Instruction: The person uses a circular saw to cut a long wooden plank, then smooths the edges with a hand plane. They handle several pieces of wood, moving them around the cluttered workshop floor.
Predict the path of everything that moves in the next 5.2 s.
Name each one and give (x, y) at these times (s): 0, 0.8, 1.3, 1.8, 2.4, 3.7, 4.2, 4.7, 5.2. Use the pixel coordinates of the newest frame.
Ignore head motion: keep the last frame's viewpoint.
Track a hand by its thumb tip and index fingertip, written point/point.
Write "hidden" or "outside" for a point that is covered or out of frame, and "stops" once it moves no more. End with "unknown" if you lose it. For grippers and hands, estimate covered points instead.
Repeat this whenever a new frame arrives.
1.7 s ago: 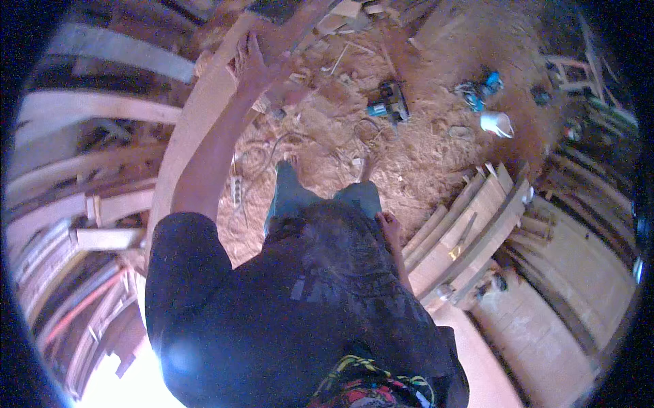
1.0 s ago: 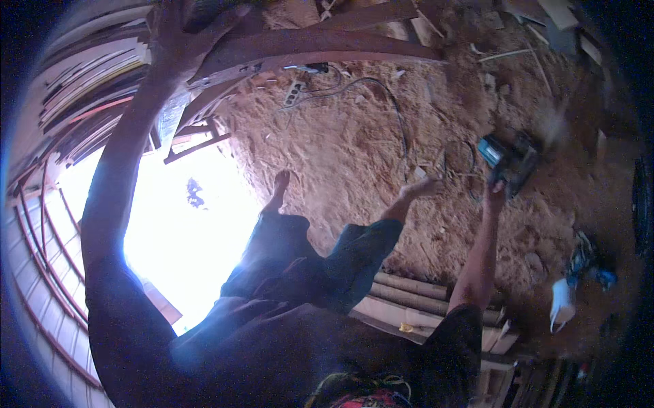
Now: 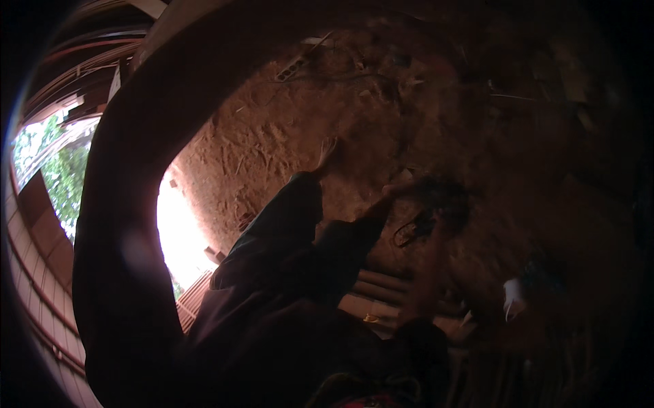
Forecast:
blue circular saw: (441, 204) (253, 210) (194, 213) (191, 232) (173, 220) (74, 146) (97, 74) (139, 45) (83, 123)
wooden guide strip with metal bracket: hidden (291, 125) (212, 129) (199, 162) (190, 164) (276, 230) (194, 225) (162, 174) (134, 151)
left hand: outside (278, 169)/(279, 170) (230, 168)/(246, 174) (228, 193)/(236, 190) (212, 196)/(223, 171) (247, 252)/(258, 250) (189, 230)/(197, 227) (156, 176)/(165, 175) (126, 157)/(133, 152)
right hand: (428, 212)/(437, 210) (258, 224)/(284, 209) (211, 235)/(219, 210) (218, 253)/(217, 231) (193, 253)/(185, 241) (107, 121)/(112, 100) (135, 52)/(144, 36) (175, 26)/outside (131, 148)/(131, 133)

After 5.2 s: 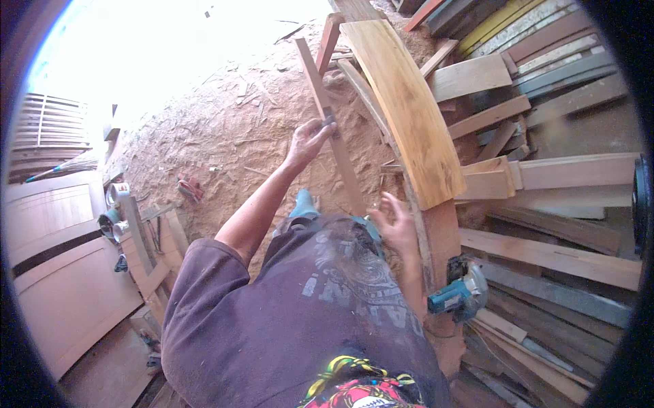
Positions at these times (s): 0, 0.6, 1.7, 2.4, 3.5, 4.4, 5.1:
wooden guide strip with metal bracket: (331, 124) (349, 117) (354, 87) (358, 94) (353, 81) (354, 86) (355, 86)
left hand: (333, 126)/(332, 128) (367, 145)/(369, 150) (357, 93)/(359, 107) (363, 101)/(360, 111) (358, 92)/(357, 105) (363, 97)/(364, 109) (378, 106)/(372, 111)
right hand: (375, 211)/(387, 193) (352, 158)/(359, 154) (421, 154)/(426, 157) (422, 153)/(427, 154) (419, 140)/(423, 143) (419, 139)/(423, 142) (422, 136)/(427, 139)

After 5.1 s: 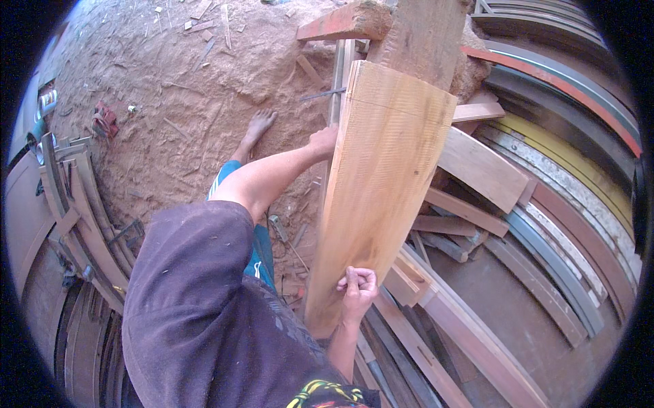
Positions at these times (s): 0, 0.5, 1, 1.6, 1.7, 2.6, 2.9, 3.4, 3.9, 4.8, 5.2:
blue circular saw: hidden hidden hidden (318, 358) (318, 358) (318, 358) (318, 358) (318, 358) (318, 358) (315, 341) (317, 342)
wooden guide strip with metal bracket: (337, 92) (337, 84) (345, 48) hidden hidden hidden hidden hidden hidden hidden hidden
wide yellowish wooden plank: (380, 184) (380, 184) (380, 184) (380, 184) (380, 184) (355, 242) (361, 249) (354, 266) stops
left hand: (346, 142)/(336, 137) (344, 140)/(334, 128) (352, 148)/(342, 134) (234, 145)/(231, 141) (222, 145)/(219, 141) (330, 161)/(334, 142) (346, 171)/(338, 144) (257, 156)/(251, 143) (244, 205)/(243, 200) (306, 356)/(319, 352) (305, 355)/(318, 350)
right hand: (351, 267)/(353, 273) (356, 267)/(357, 272) (357, 265)/(357, 270) (337, 261)/(338, 261) (333, 265)/(334, 265) (316, 291)/(322, 293) (304, 289)/(307, 289) (216, 256)/(215, 251) (183, 281)/(181, 275) (201, 311)/(199, 306) (234, 316)/(233, 312)

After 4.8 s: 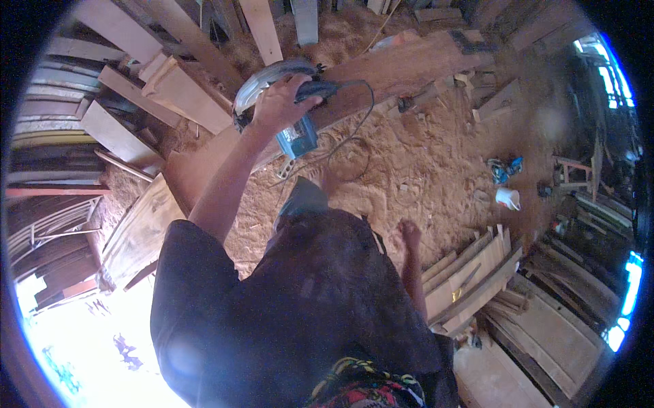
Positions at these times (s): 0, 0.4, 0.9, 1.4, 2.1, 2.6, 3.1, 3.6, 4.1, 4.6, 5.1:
blue circular saw: (281, 107) (261, 121) (252, 107) (263, 127) (264, 156) (264, 143) (264, 129) (260, 116) (251, 124) stops
black triangular board with wooden fence: hidden (292, 76) (292, 76) (292, 76) (291, 88) (289, 80) (288, 65) (292, 18) outside (264, 222) (324, 282)
left hand: (317, 100)/(305, 79) (292, 120)/(280, 101) (271, 84)/(243, 88) (261, 113)/(239, 124) (271, 111)/(238, 145) (269, 115)/(240, 133) (262, 112)/(241, 114) (263, 90)/(241, 91) (269, 93)/(249, 89) (286, 201)/(283, 181) (331, 256)/(313, 284)
right hand: (402, 220)/(399, 222) (378, 185)/(380, 183) (379, 30)/(379, 36) (328, 66)/(327, 64) (298, 69)/(304, 57) (309, 85)/(301, 79) (311, 81)/(311, 78) (330, 43)/(328, 43) (368, 34)/(355, 24) (342, 214)/(310, 193) (350, 229)/(336, 223)

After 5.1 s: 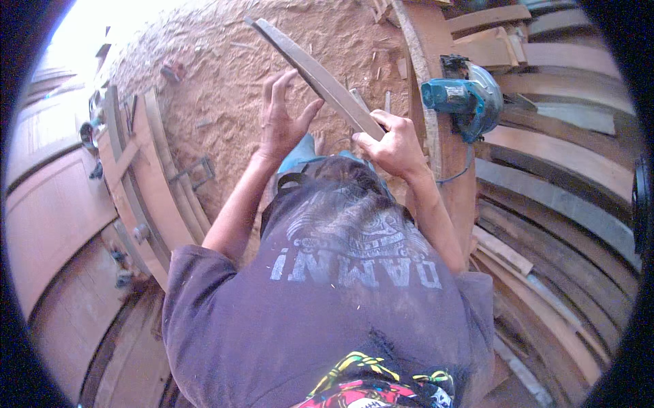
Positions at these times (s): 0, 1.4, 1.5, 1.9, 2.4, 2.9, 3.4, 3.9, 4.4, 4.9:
black triangular board with wooden fence: (322, 82) (233, 184) (222, 180) (191, 195) (161, 185) (141, 136) (140, 159) (154, 191) (139, 115) outside
left hand: (322, 105)/(296, 73) (224, 184)/(199, 168) (205, 186)/(180, 173) (173, 201)/(151, 199) (153, 189)/(131, 190) (141, 145)/(118, 148) (137, 132)/(123, 124) (159, 148)/(146, 136) (135, 153)/(129, 155) (162, 86)/(166, 86)
right hand: (360, 136)/(366, 124) (226, 129)/(216, 111) (197, 135)/(192, 122) (146, 166)/(147, 156) (125, 157)/(126, 151) (119, 112)/(119, 109) (124, 95)/(120, 85) (157, 136)/(156, 126) (157, 92)/(175, 84) outside

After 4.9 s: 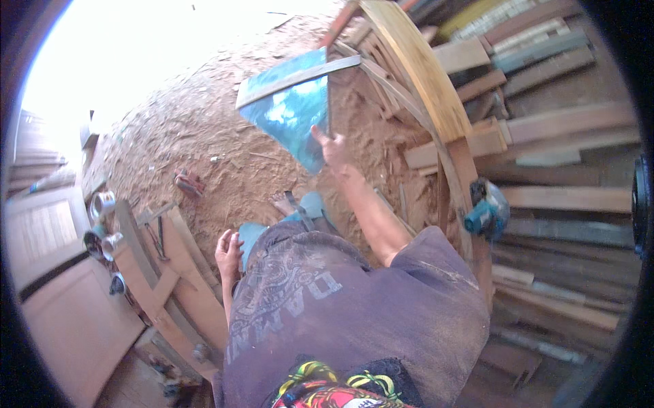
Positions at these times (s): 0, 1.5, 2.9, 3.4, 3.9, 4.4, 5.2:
black triangular board with wooden fence: (293, 104) (442, 100) hidden hidden hidden hidden hidden
left hand: (234, 235)/(231, 230) (228, 171)/(228, 171) (207, 151)/(209, 153) (162, 158)/(165, 158) (105, 208)/(107, 205) (136, 209)/(141, 208) (116, 227)/(121, 224)
right hand: (313, 128)/(318, 133) (392, 78)/(383, 84) (161, 86)/(166, 86) (145, 76)/(150, 76) (85, 146)/(88, 146) (81, 197)/(84, 197) (76, 228)/(78, 228)

